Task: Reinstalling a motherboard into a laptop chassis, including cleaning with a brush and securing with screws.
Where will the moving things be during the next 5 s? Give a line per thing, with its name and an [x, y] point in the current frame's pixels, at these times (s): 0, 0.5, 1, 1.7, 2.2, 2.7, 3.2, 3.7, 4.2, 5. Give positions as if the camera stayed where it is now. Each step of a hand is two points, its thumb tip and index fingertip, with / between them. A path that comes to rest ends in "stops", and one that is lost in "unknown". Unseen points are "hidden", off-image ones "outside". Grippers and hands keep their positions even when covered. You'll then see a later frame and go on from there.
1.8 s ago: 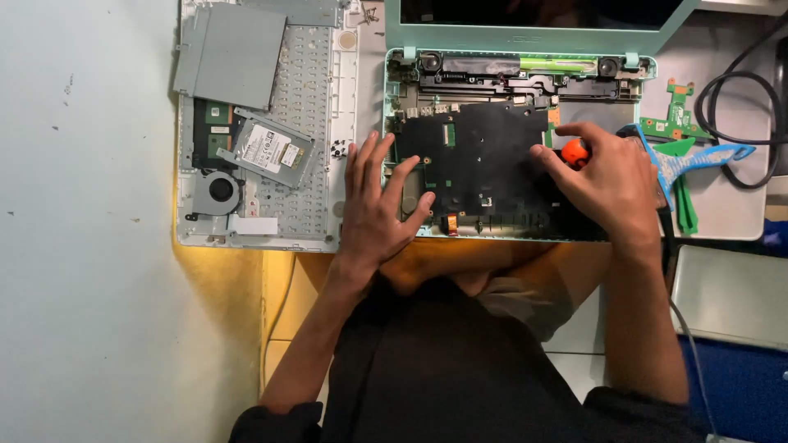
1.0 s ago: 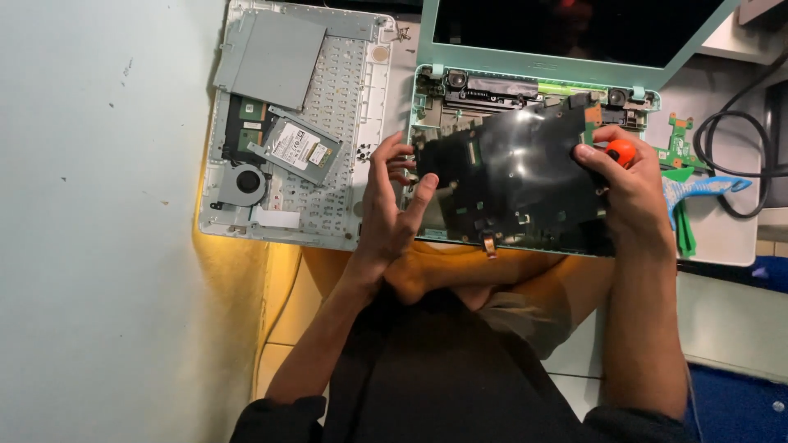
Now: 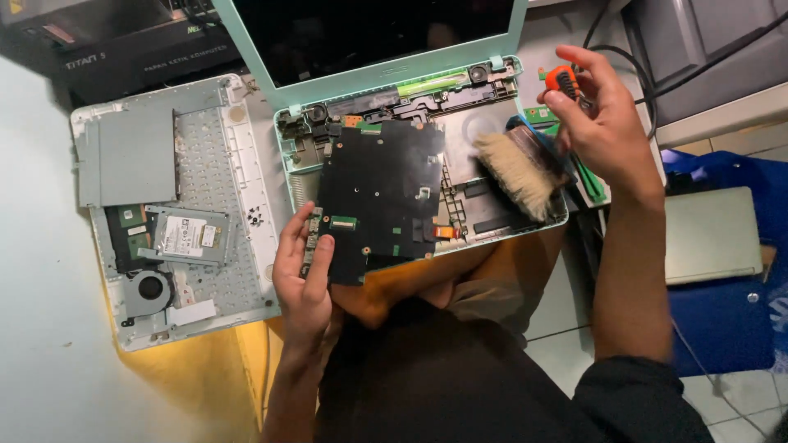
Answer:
black laptop motherboard: [377, 197] [367, 171] [370, 166] [344, 199] [337, 184] [343, 186] [341, 183] [344, 179] stops
orange and black screwdriver: [566, 89] [545, 76] [540, 82] stops
left hand: [327, 238]/[312, 207] [329, 221]/[307, 192] [333, 236]/[317, 221] [312, 243]/[286, 203] [325, 241]/[286, 201] [331, 239]/[300, 205] [333, 238]/[302, 208] [355, 194]/[317, 161] [370, 189]/[328, 144] [383, 178]/[343, 129]
right hand: [551, 94]/[555, 54] [547, 74]/[550, 48] [441, 147]/[438, 110] [392, 175]/[382, 142] [378, 165]/[370, 134] [374, 167]/[365, 130] [371, 164]/[374, 132] [367, 169]/[382, 127] [368, 172]/[378, 124] [368, 147]/[361, 118]

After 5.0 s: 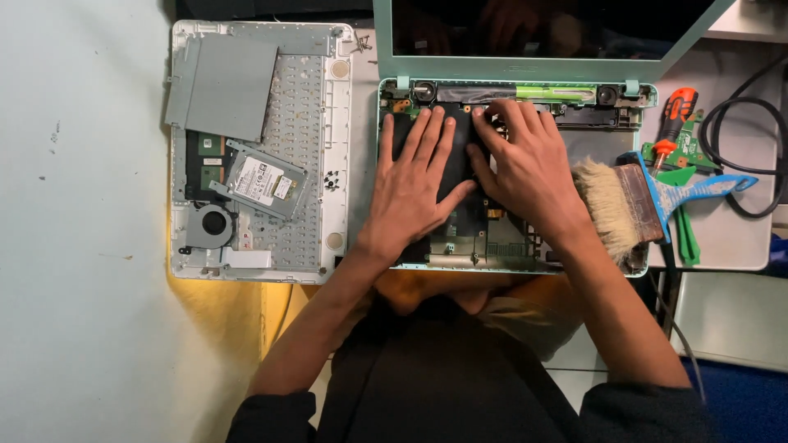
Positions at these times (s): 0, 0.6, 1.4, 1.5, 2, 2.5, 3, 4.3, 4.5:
left hand: [478, 182]/[455, 120] [476, 174]/[455, 118] [454, 132]/[438, 97] [452, 131]/[442, 95] [462, 130]/[453, 89] [454, 126]/[452, 79] [460, 129]/[440, 81] [454, 167]/[452, 116] [455, 172]/[445, 134]
right hand: [473, 145]/[477, 114] [475, 144]/[474, 116] [475, 147]/[487, 104] [488, 143]/[499, 99] [519, 134]/[525, 91] [511, 140]/[519, 94] [509, 141]/[517, 93] [488, 150]/[486, 106] [489, 153]/[484, 104]

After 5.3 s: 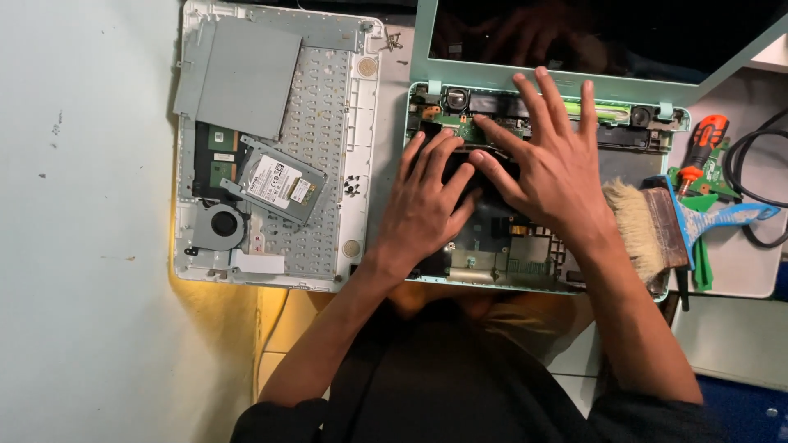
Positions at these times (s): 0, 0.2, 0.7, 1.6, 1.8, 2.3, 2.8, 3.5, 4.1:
blue-handled paintbrush: [674, 223] [674, 223] [674, 223] [674, 223] [659, 230] [675, 233] [362, 151] [684, 196] [638, 222]
left hand: [473, 189]/[471, 164] [474, 191]/[472, 166] [484, 188]/[483, 144] [487, 210]/[483, 144] [488, 209]/[487, 148] [466, 238]/[471, 185] [467, 239]/[461, 201] [455, 207]/[455, 168] [439, 188]/[429, 134]

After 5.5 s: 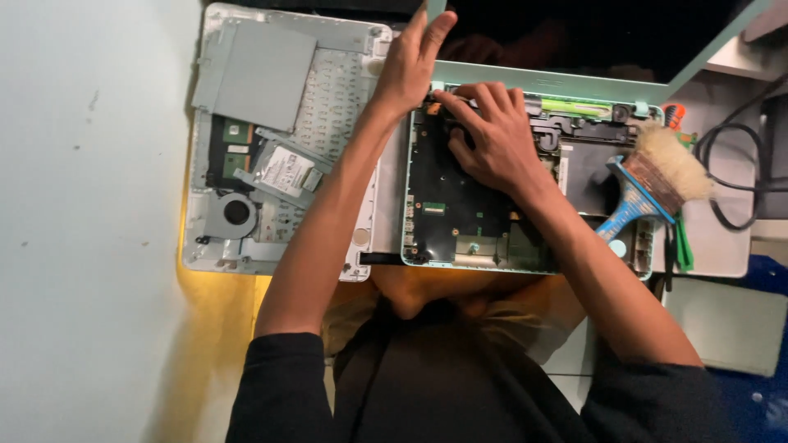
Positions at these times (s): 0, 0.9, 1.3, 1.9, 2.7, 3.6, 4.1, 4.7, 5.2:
left hand: [450, 18]/outside [450, 19]/outside [447, 24]/outside [447, 23]/[472, 9] outside/[453, 24] outside/[420, 34] outside/[423, 37] [440, 3]/[432, 35] [441, 8]/[441, 41]
right hand: [457, 131]/[438, 92] [460, 130]/[438, 106] [455, 130]/[439, 107] [455, 128]/[440, 108] [452, 128]/[432, 103] stops

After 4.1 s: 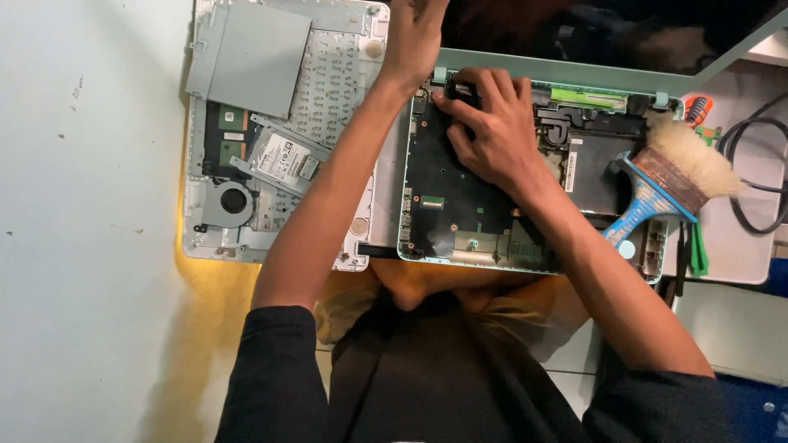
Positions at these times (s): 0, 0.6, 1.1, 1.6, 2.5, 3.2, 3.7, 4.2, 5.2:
orange and black screwdriver: [696, 111] [696, 111] [696, 111] [696, 111] [696, 111] [696, 111] [713, 98] [630, 120] [436, 170]
mint green laptop screen lid: [591, 37] [587, 34] [583, 33] [586, 27] [533, 35] [562, 36] stops
left hand: outside/[426, 22] outside/[434, 21] outside/[445, 27] outside outside [447, 79]/[429, 18] [475, 246]/[477, 202] [427, 250]/[435, 241] [346, 160]/[345, 165]
right hand: [457, 118]/[440, 98] [466, 115]/[440, 93] [464, 111]/[437, 95] [537, 141]/[517, 86] [683, 241]/[698, 247] [705, 222]/[709, 214] [692, 91]/[709, 82] unknown

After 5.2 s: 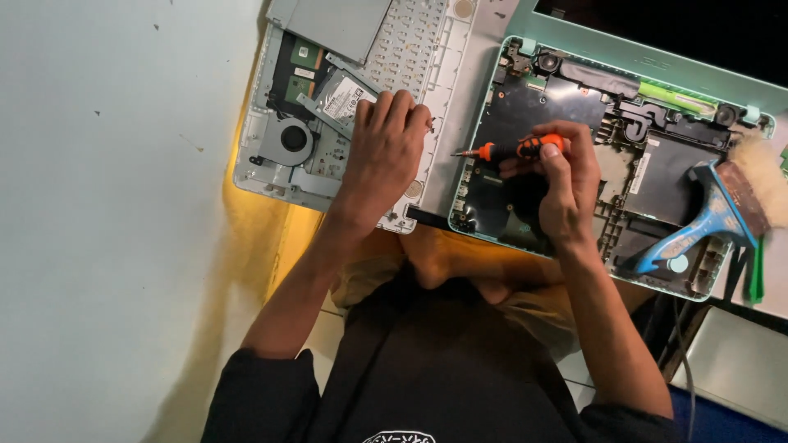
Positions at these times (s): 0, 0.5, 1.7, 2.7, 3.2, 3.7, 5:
orange and black screwdriver: [515, 149] [512, 155] [526, 150] [517, 168] [574, 145] [619, 69] [566, 53]
mint green laptop screen lid: [659, 39] [659, 39] [659, 39] [659, 39] [659, 39] [698, 32] [711, 26]
tiny black screw: hidden hidden [455, 151] [459, 159] [500, 136] [546, 75] hidden
left hand: [421, 123]/[419, 127] [423, 123]/[421, 131] [448, 148]/[442, 154] [447, 153]/[448, 163] [487, 98]/[491, 70] outside outside
right hand: [554, 146]/[539, 131] [543, 154]/[531, 139] [571, 152]/[554, 131] [553, 183]/[535, 162] [630, 140]/[607, 133] [657, 41]/[646, 52] [544, 51]/[570, 41]

